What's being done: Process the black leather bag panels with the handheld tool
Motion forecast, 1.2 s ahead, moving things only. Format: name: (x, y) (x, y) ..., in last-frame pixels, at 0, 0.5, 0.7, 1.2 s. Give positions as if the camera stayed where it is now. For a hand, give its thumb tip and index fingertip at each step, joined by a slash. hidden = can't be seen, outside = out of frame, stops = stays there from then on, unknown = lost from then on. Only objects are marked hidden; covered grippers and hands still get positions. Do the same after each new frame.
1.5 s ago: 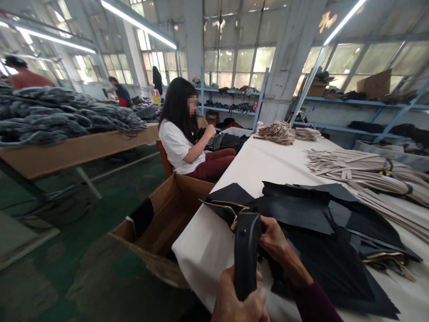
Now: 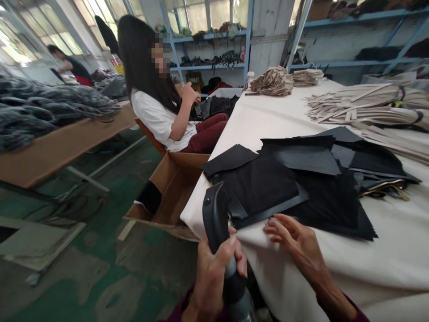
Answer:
black handheld tool with curved nozzle: (217, 224) (202, 236) (208, 237) (200, 233)
black leather bag panel with gold zipper: (258, 186) (251, 184) (249, 178) (252, 177)
left hand: (234, 236)/(235, 234) (219, 249)/(221, 247) (227, 252)/(226, 250) (224, 248)/(220, 245)
right hand: (273, 221)/(272, 217) (246, 202)/(240, 201) (237, 191)/(233, 189) (241, 190)/(239, 186)

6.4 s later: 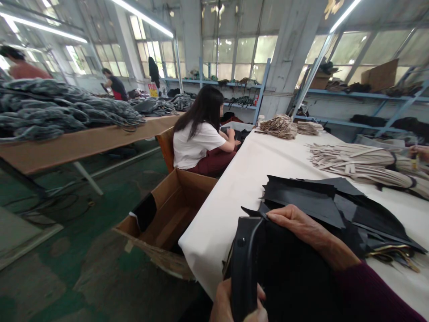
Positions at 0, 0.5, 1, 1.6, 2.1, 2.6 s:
black handheld tool with curved nozzle: hidden hidden hidden (222, 251) (235, 250) (236, 248)
black leather bag panel with gold zipper: (295, 268) (319, 237) (298, 227) (292, 227) stops
right hand: (268, 217)/(278, 234) (318, 178)/(318, 177) (276, 246)/(259, 237) (262, 218)/(259, 212) (269, 214)/(266, 213) (271, 214)/(268, 213)

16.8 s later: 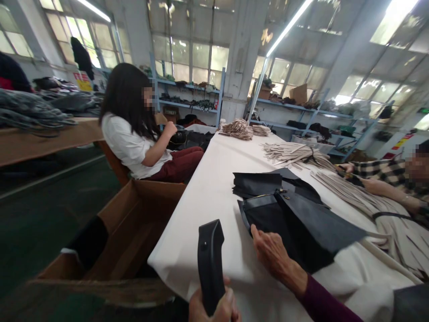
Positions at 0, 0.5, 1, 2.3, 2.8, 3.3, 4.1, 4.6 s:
black handheld tool with curved nozzle: hidden hidden (251, 240) hidden hidden (263, 239) (245, 236) (231, 246)
black leather bag panel with gold zipper: (298, 228) (287, 239) (291, 239) (284, 253) (289, 250) (279, 252) (274, 245) (264, 246)
right hand: (261, 238)/(252, 227) (262, 202)/(255, 200) (264, 204)/(260, 207) (289, 221)/(287, 209) (294, 223)/(291, 229) (292, 239)/(291, 247) (293, 218)/(283, 209) (258, 229)/(252, 219)

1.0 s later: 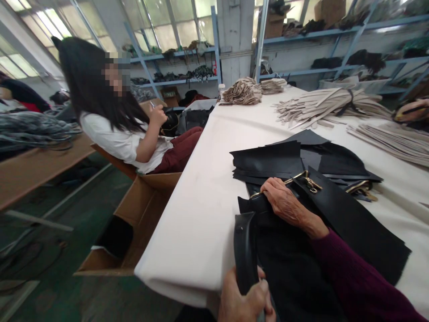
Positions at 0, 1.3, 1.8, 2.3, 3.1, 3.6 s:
black handheld tool with curved nozzle: (245, 253) hidden hidden (259, 259) (225, 263) (205, 277)
black leather bag panel with gold zipper: (312, 246) (301, 260) (305, 272) (283, 290) (276, 271) (268, 256)
right hand: (269, 193)/(263, 198) (310, 213)/(307, 196) (315, 228)/(310, 236) (308, 268)/(306, 283) (311, 228)/(293, 210) (259, 231)/(252, 217)

